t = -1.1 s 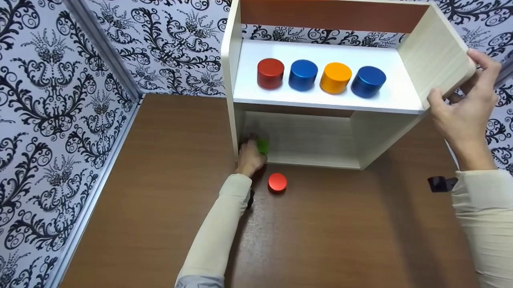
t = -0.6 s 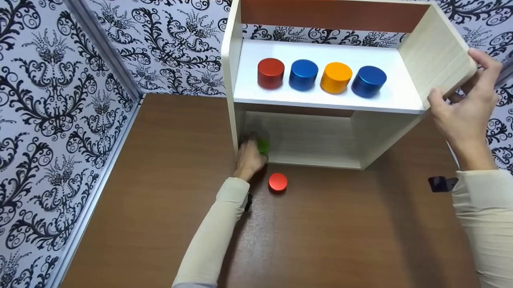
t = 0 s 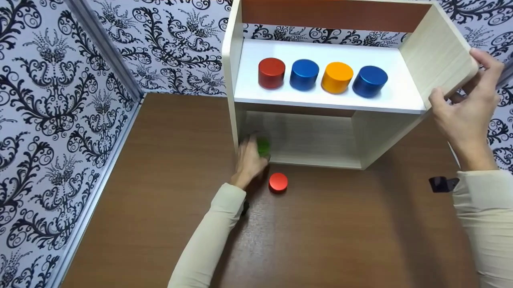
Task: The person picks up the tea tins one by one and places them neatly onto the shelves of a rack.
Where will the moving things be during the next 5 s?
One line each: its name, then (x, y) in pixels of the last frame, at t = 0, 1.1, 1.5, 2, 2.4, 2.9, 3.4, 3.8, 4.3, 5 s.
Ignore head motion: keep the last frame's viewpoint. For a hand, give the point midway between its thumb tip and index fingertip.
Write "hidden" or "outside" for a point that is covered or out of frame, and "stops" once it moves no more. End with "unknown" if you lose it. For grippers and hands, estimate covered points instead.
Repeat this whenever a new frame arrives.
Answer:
small red round tea tin: (278, 182) (278, 182) (278, 182) (278, 182) (279, 182) (278, 182) (278, 182) (279, 182) (279, 182) (289, 166)
left hand: (265, 146) (283, 177) (282, 179) (283, 182) (280, 185) (279, 185) (281, 185) (283, 185) (283, 186) (290, 169)

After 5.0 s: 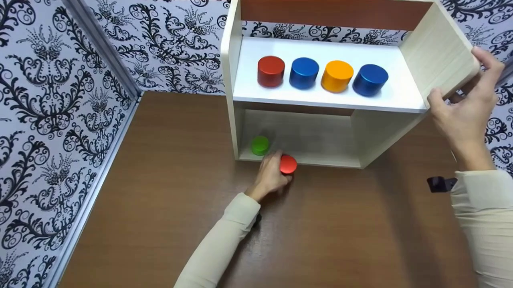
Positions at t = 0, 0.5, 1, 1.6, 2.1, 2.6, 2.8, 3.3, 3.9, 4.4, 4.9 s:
small red round tea tin: (288, 165) (291, 153) (291, 149) stops
left hand: (290, 168) (293, 156) (294, 153) (294, 151) (293, 150) (292, 148) stops

